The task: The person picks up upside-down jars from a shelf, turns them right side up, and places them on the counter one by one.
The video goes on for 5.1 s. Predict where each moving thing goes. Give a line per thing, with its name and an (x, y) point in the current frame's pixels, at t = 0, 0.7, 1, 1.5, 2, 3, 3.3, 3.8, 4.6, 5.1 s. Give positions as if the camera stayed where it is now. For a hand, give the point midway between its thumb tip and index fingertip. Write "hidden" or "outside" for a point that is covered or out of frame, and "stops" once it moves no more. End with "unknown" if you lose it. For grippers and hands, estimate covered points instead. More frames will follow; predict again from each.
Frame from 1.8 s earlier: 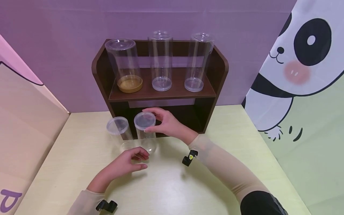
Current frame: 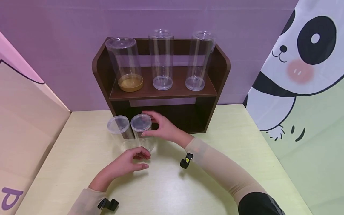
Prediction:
right hand: (139, 123) (168, 123) (183, 121) (204, 113) (208, 106) stops

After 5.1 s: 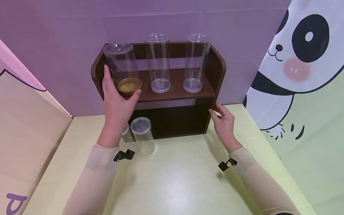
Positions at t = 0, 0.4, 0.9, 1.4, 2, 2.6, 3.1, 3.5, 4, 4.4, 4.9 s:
wide clear jar with tan lid: (124, 69) (124, 69) (126, 69) (129, 70) (135, 80) (151, 99) (166, 117) (173, 127) (176, 135) stops
left hand: (120, 79) (120, 76) (122, 74) (124, 76) (129, 87) (144, 105) (159, 122) (164, 131) (167, 138) stops

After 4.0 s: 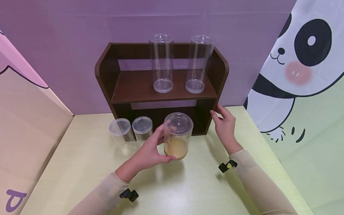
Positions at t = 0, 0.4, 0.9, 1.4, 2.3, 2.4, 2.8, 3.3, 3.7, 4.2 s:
wide clear jar with tan lid: (177, 136) (176, 137) (176, 138) (177, 139) (178, 139) (178, 138) (181, 138) (184, 140) (180, 138) (177, 137)
left hand: (169, 138) (168, 141) (168, 141) (170, 142) (171, 146) (170, 146) (169, 146) (166, 145) (160, 140) (156, 137)
right hand: (206, 107) (206, 107) (208, 108) (175, 125) (170, 129) (170, 129) (182, 127) (193, 129) (193, 131) (190, 133)

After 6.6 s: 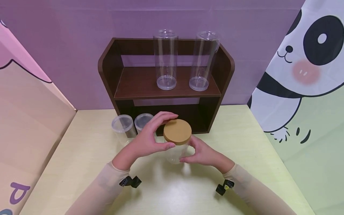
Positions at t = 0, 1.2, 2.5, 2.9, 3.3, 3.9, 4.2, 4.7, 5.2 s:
wide clear jar with tan lid: (177, 142) (169, 131) (167, 134) stops
left hand: (171, 130) (148, 124) stops
right hand: (173, 147) (166, 136) (164, 140) (164, 140) (166, 139) (185, 129) (197, 122) (209, 116) (208, 109)

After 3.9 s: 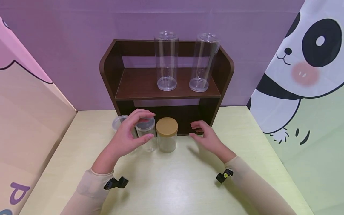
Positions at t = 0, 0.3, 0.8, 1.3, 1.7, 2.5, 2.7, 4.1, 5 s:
tall clear jar with clear lid: (167, 61) (167, 61) (167, 61) (167, 61) (167, 61) (167, 61) (167, 61) (166, 62) (167, 75)
left hand: (149, 126) (149, 126) (150, 126) (151, 126) (151, 124) (155, 94) (154, 83) (162, 71) (162, 86)
right hand: (185, 129) (197, 123) (209, 117) (208, 110) stops

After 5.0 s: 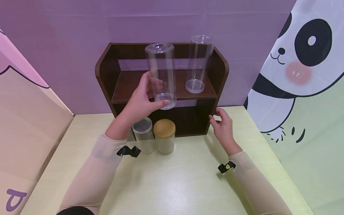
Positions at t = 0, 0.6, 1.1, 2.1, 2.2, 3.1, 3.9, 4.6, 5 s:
tall clear jar with clear lid: (162, 76) (165, 97) (167, 113) (170, 134) (170, 134) (173, 143) (173, 145) stops
left hand: (159, 87) (161, 106) (163, 121) (165, 142) (165, 144) (167, 149) (167, 152) (161, 152) (156, 150)
right hand: (205, 113) (205, 113) (205, 113) (205, 113) (205, 112) (175, 127) (168, 130) (184, 129) (191, 133)

